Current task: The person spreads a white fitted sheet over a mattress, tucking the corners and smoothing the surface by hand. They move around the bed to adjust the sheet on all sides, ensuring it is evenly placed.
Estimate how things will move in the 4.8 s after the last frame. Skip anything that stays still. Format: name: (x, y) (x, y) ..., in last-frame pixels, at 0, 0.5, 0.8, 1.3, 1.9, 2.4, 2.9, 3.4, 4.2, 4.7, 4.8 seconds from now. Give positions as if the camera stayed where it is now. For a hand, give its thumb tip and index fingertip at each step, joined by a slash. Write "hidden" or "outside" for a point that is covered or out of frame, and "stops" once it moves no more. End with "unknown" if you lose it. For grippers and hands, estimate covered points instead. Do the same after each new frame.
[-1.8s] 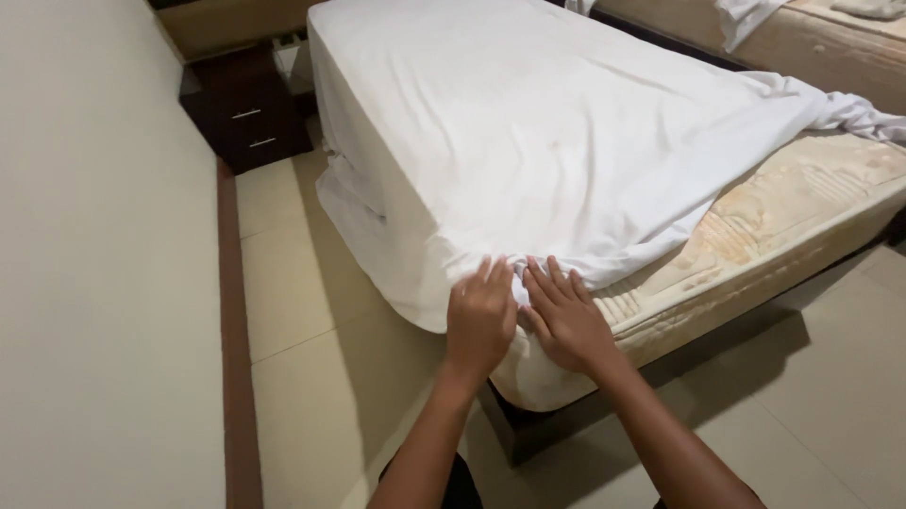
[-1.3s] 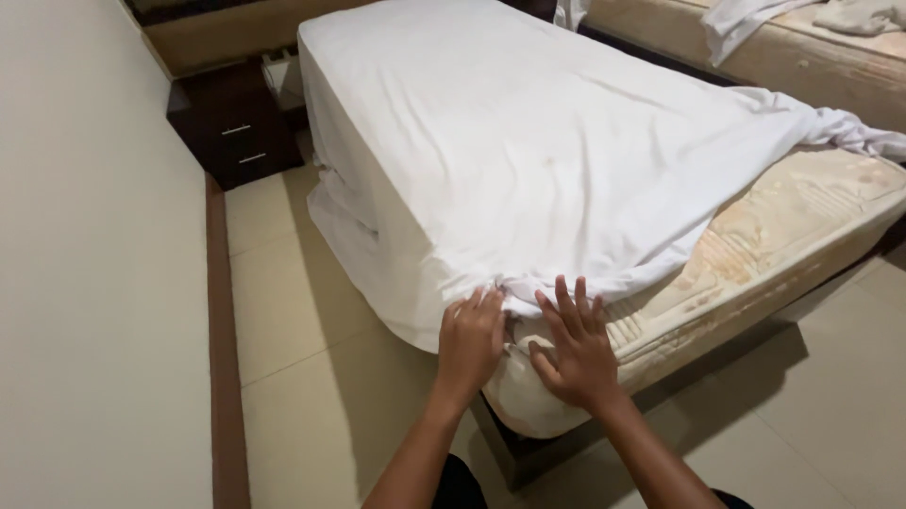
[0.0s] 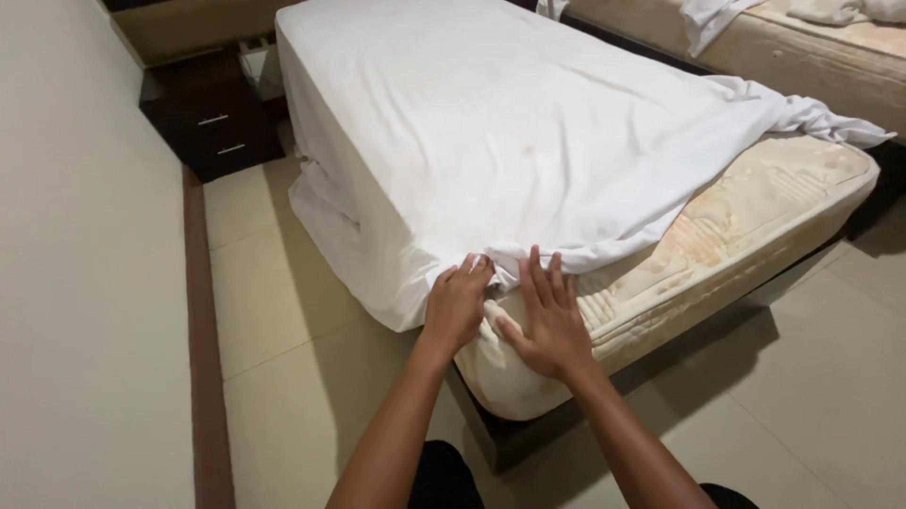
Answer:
white fitted bed sheet: (495, 141) (479, 132) (455, 122) (465, 132) (467, 135) (470, 140) (465, 138) (465, 146) (455, 155) stops
left hand: (478, 285)/(491, 265) (473, 331)/(497, 303) (468, 287)/(474, 255) (470, 272)/(474, 247) (468, 286)/(468, 263) (469, 318)/(477, 291) (477, 316)/(481, 296) (490, 370)/(485, 349) (485, 363)/(502, 331) (499, 400)/(517, 351) (510, 406)/(513, 344)
right hand: (499, 320)/(525, 257) (521, 310)/(501, 292) (521, 321)/(516, 288) (477, 303)/(486, 255) (490, 287)/(490, 247) (518, 307)/(509, 294) (527, 316)/(515, 297) (538, 319)/(505, 288) (538, 326)/(521, 306) (552, 340)/(539, 331) (554, 350)/(539, 332)

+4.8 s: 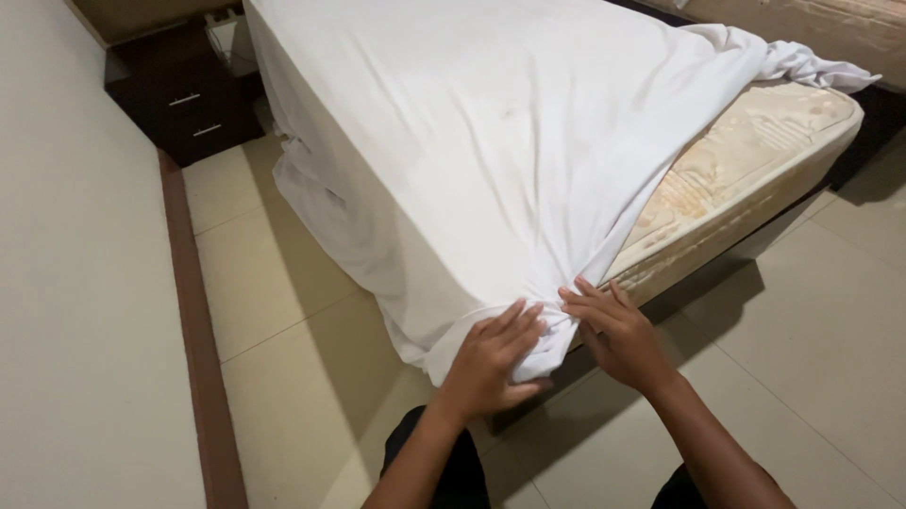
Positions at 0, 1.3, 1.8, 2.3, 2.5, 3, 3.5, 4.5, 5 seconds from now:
left hand: (542, 386)/(542, 323) (521, 334)/(548, 312) (517, 338)/(544, 316) (476, 298)/(482, 269) (455, 286)/(470, 264) (448, 288)/(457, 278) (471, 302)/(469, 282) (557, 313)/(567, 260) (533, 284)/(530, 253)
right hand: (582, 327)/(566, 310) (585, 314)/(568, 296) (579, 315)/(565, 299) (567, 317)/(562, 286) (527, 318)/(525, 287) (513, 320)/(501, 306) (528, 337)/(517, 320) (572, 312)/(571, 270) (576, 307)/(574, 256)

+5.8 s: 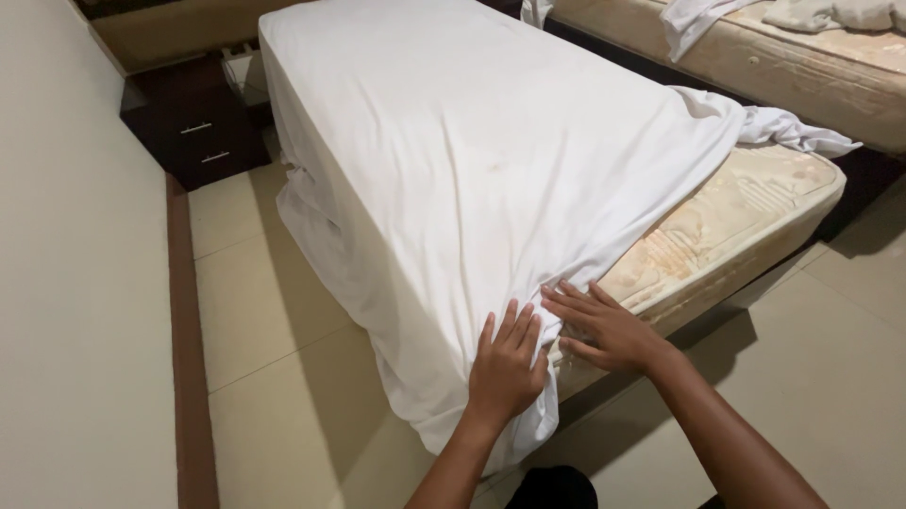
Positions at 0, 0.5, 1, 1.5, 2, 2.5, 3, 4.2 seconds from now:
white fitted bed sheet: (467, 170) (474, 165) (453, 158) (469, 163) (463, 170) (468, 167) (454, 167) (446, 166)
left hand: (543, 352)/(535, 317) (550, 352)/(550, 322) (633, 387)/(644, 352) (566, 336)/(566, 308) (573, 361)/(562, 321) (562, 355)/(569, 331) (567, 388)/(573, 352) (578, 391)/(581, 344)
right hand: (560, 343)/(541, 299) (577, 323)/(555, 304) (685, 353)/(660, 336) (662, 352)/(656, 313) (576, 345)/(560, 303) (591, 344)/(569, 315) (622, 371)/(605, 353) (665, 378)/(646, 354)

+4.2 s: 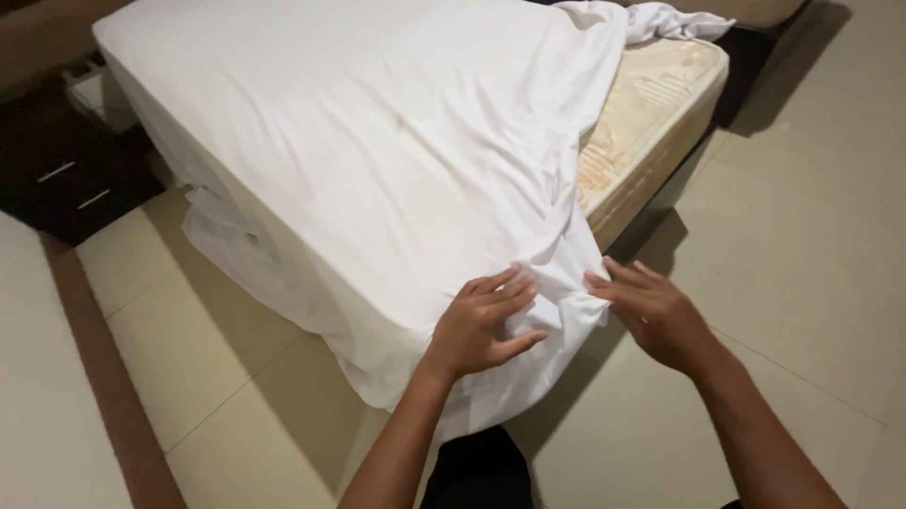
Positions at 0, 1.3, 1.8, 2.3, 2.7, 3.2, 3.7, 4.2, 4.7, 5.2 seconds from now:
white fitted bed sheet: (368, 141) (370, 139) (375, 144) (375, 153) (373, 162) (386, 159) (383, 161) (370, 164) (385, 169) (382, 175)
left hand: (540, 335)/(534, 292) (494, 342)/(482, 301) (469, 335)/(478, 321) (453, 382)/(429, 334) (431, 366)/(422, 330) (435, 368)/(439, 345) (435, 367)/(438, 345) (442, 371)/(445, 349) (467, 355)/(436, 330) (502, 337)/(493, 309)
right hand: (612, 307)/(593, 289) (606, 322)/(578, 301) (497, 347)/(488, 296) (502, 346)/(484, 311) (517, 336)/(494, 315) (494, 369)/(478, 321) (482, 346)/(450, 321) (488, 361)/(459, 338) (494, 343)/(481, 305) (514, 329)/(496, 300)

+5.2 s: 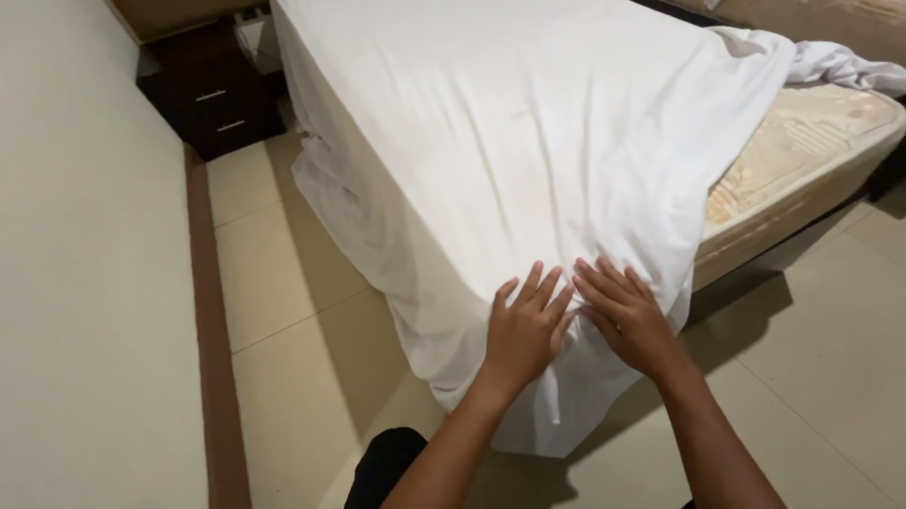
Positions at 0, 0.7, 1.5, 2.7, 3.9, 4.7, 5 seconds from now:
white fitted bed sheet: (493, 134) (491, 116) (526, 45) outside stops
left hand: (571, 315)/(569, 285) (558, 303)/(563, 288) (579, 329)/(574, 266) outside outside outside outside
right hand: (585, 312)/(574, 279) (584, 301)/(568, 281) (604, 302)/(585, 267) outside outside outside outside

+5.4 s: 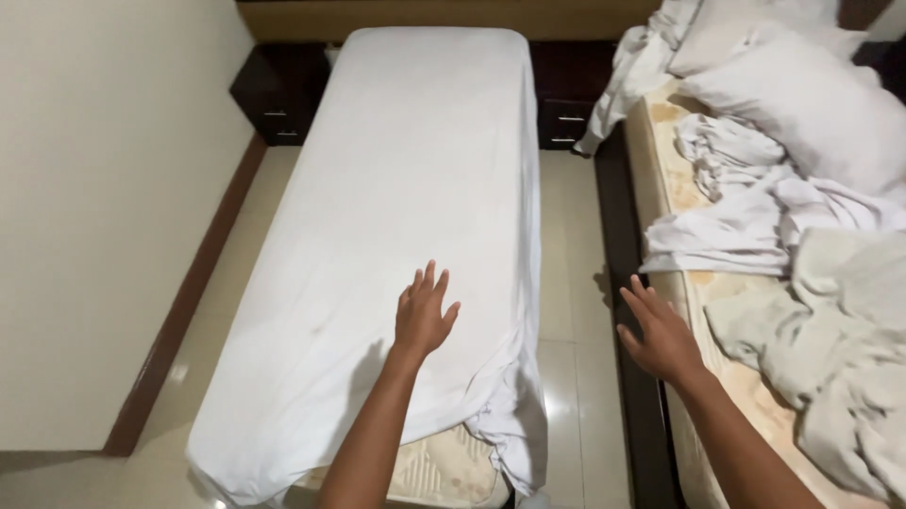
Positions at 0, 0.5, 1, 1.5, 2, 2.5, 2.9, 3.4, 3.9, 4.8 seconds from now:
left hand: (456, 305)/(444, 272) (480, 260)/(464, 234) (495, 235)/(476, 215) (506, 239)/(489, 222) (515, 240)/(498, 227) (521, 239)/(510, 228) (517, 229)/(511, 225) (510, 249)/(495, 235) (514, 252)/(499, 236) (507, 283)/(483, 268)
right hand: (621, 329)/(624, 288) (608, 249)/(605, 216) (592, 206)/(583, 183) (563, 199)/(554, 181) (530, 217)/(517, 199) (523, 238)/(503, 219) (518, 233)/(508, 228) (518, 226)/(507, 212) (515, 250)/(499, 237) (526, 264)/(508, 247)

